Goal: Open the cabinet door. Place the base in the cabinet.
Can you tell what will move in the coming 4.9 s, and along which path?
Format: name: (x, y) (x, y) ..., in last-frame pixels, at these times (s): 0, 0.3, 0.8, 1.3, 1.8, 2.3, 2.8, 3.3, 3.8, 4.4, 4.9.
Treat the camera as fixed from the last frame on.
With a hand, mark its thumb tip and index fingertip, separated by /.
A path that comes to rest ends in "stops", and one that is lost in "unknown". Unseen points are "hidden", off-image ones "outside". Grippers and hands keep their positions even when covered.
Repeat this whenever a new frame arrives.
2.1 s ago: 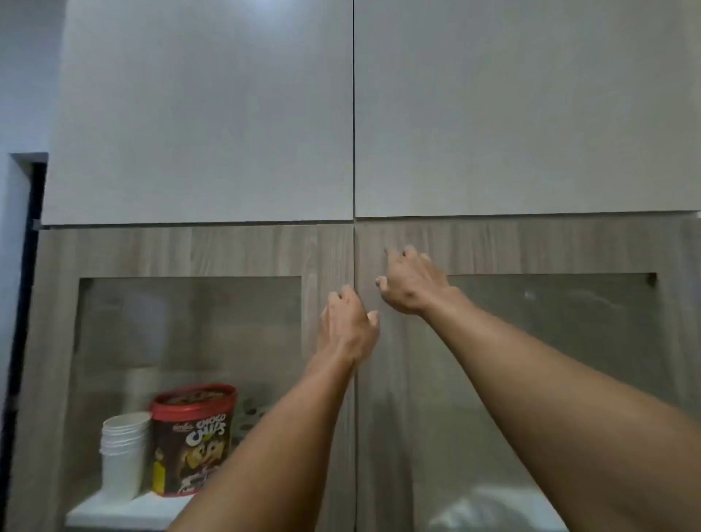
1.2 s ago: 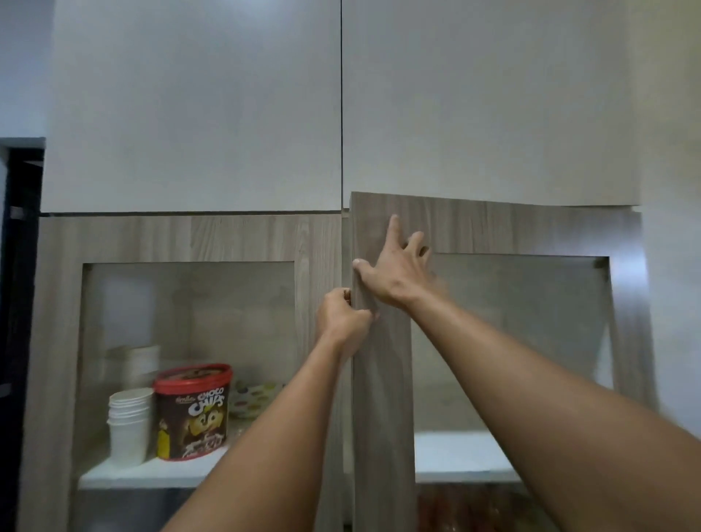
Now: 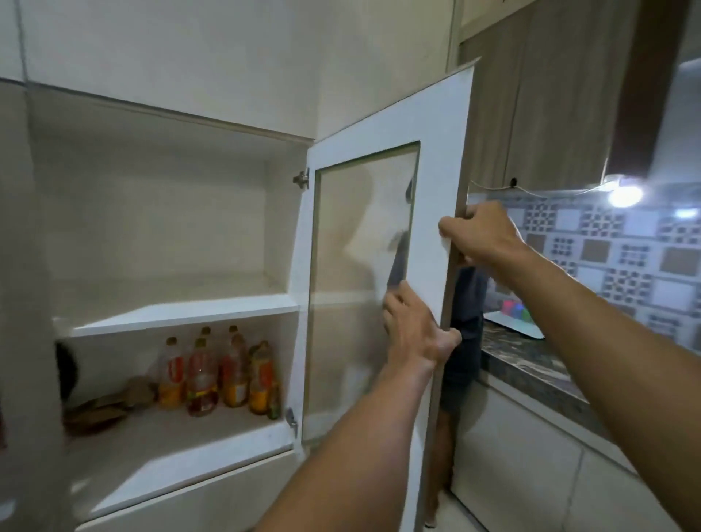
wood-framed glass cabinet door: (372, 302) (387, 305) (383, 310) stops
round black kettle base: hidden hidden hidden outside outside outside outside outside outside outside (1, 362)
round black kettle base: hidden hidden hidden outside outside outside outside outside outside outside (137, 319)
left hand: (456, 333)/(410, 290) (512, 313)/(460, 285) (445, 295)/(417, 274) (191, 299)/(165, 287) outside outside outside outside outside outside (63, 381)/outside
right hand: (441, 228)/(442, 237) (499, 231)/(501, 245) (468, 222)/(470, 211) (217, 295)/(229, 278) outside outside outside outside outside outside (106, 356)/(144, 310)

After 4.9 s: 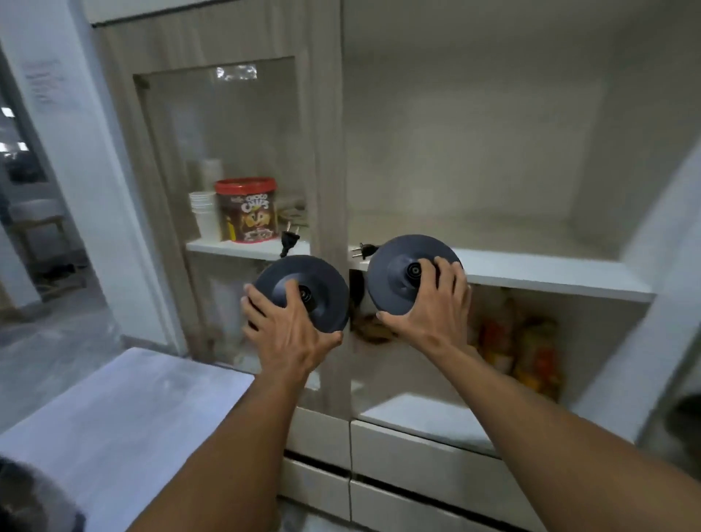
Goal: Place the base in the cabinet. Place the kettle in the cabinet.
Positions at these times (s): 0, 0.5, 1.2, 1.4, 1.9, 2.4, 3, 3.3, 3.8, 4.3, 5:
round black kettle base: (302, 296) (440, 223) (450, 228) stops
round black kettle base: (414, 275) (527, 217) (511, 229) (512, 229) (513, 238) stops
steel electric kettle with black lid: outside outside outside outside outside outside outside outside outside outside (283, 264)
steel electric kettle with chrome-rimmed lid: (33, 501) (33, 501) (33, 501) (33, 501) (33, 501) (33, 501) (33, 501) outside outside (52, 450) (396, 250)
left hand: (343, 329)/(292, 283) (469, 250)/(430, 214) (472, 238)/(438, 218) (473, 237)/(440, 217) (451, 233)/(426, 212) (333, 287)/(287, 256) outside outside outside outside (287, 226)/(291, 236)
right hand: (380, 313)/(422, 264) (494, 243)/(537, 210) (485, 237)/(519, 224) (487, 238)/(521, 222) (474, 225)/(496, 215) (350, 266)/(368, 244) outside outside outside outside (394, 216)/(395, 232)

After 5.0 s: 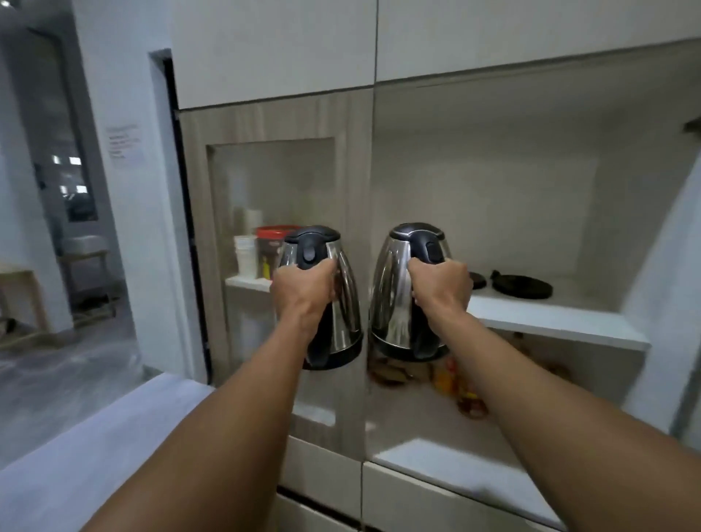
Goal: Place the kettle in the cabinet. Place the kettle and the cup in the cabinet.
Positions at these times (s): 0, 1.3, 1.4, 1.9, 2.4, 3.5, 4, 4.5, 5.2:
steel electric kettle with black lid: (319, 296) (461, 244) (461, 244) (461, 243) (464, 244) (477, 242) (478, 242) stops
steel electric kettle with chrome-rimmed lid: (412, 291) (521, 246) (519, 245) (517, 245) (526, 248) (533, 246) stops
left hand: (330, 265)/(332, 273) (469, 224)/(465, 230) (468, 226)/(465, 231) (470, 226)/(469, 232) (475, 233)/(473, 238) (486, 264)/(476, 260) (478, 274)/(471, 264) (481, 273)/(468, 262) (147, 327)/(103, 311)
right hand: (411, 261)/(411, 274) (524, 224)/(526, 233) (521, 224)/(524, 231) (517, 229)/(518, 237) (532, 237)/(533, 241) (519, 271)/(540, 270) (525, 277)/(557, 276) (525, 286)/(538, 277) (195, 321)/(211, 297)

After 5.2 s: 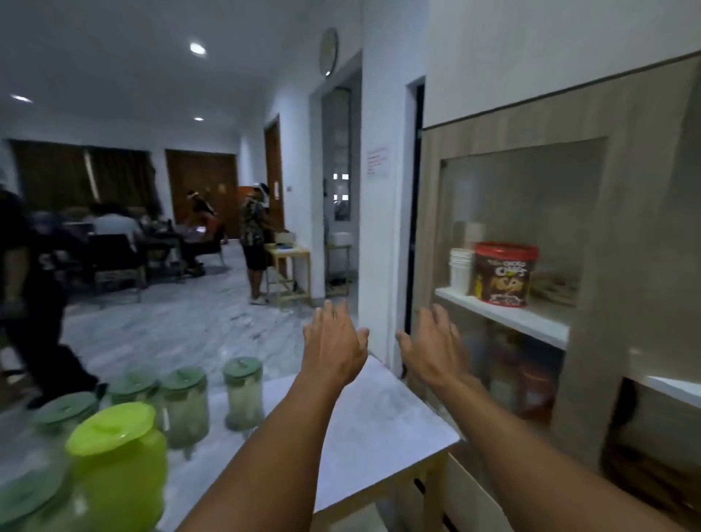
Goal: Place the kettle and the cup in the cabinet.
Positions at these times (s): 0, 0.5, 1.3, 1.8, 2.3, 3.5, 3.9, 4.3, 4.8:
lime yellow plastic pitcher: (121, 466) (121, 466) (106, 456) (143, 431) (422, 380) outside outside outside outside
clear jug with green lid: (35, 507) (35, 507) (25, 511) (19, 466) (301, 359) outside (682, 287) (685, 281) (688, 286)
left hand: (363, 322)/(338, 299) (90, 411)/(53, 407) (41, 507)/outside (34, 437)/(44, 474) (310, 320)/(309, 342) outside (696, 265)/(680, 284) outside/(689, 281) outside/(671, 307)
right hand: (400, 328)/(418, 309) (147, 400)/(173, 377) (109, 459)/(122, 471) (146, 418)/(155, 436) (422, 333)/(429, 351) outside outside outside outside

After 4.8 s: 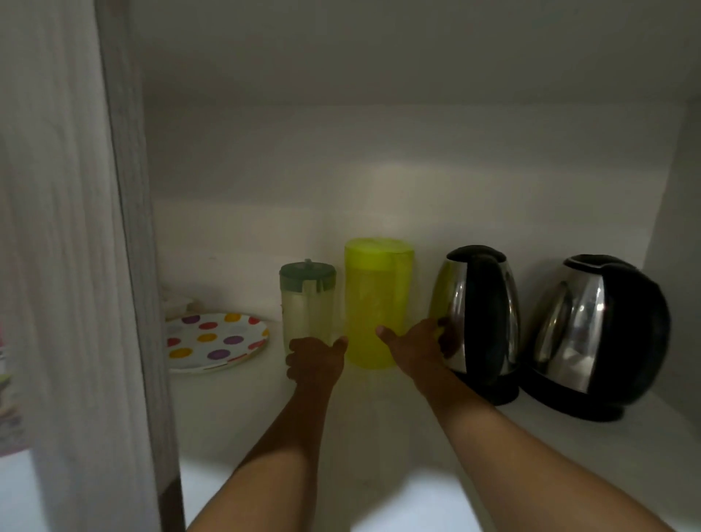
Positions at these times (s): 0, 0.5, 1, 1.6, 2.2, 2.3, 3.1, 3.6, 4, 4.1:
left hand: (345, 335)/(299, 345) (377, 402)/(338, 383) unknown
right hand: (378, 326)/(434, 322) (418, 395)/(445, 364) unknown

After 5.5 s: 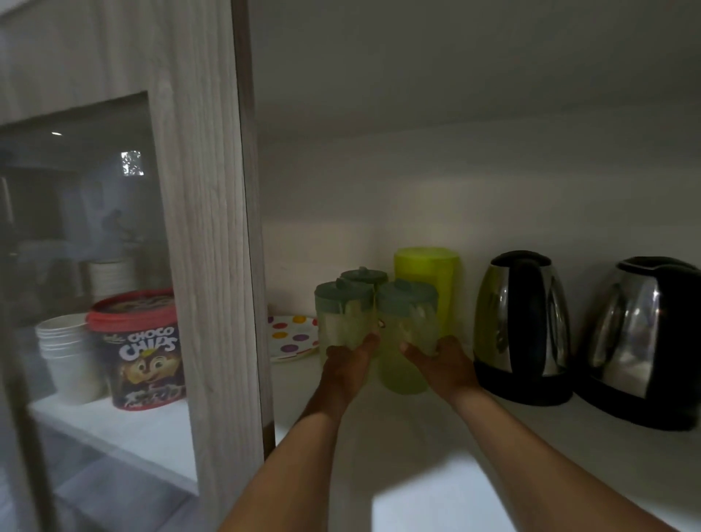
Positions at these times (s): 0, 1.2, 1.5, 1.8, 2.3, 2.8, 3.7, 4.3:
clear jug with green lid: (345, 329) hidden hidden hidden hidden hidden hidden (355, 384)
clear jug with green lid: (407, 335) hidden hidden hidden hidden hidden hidden (439, 385)

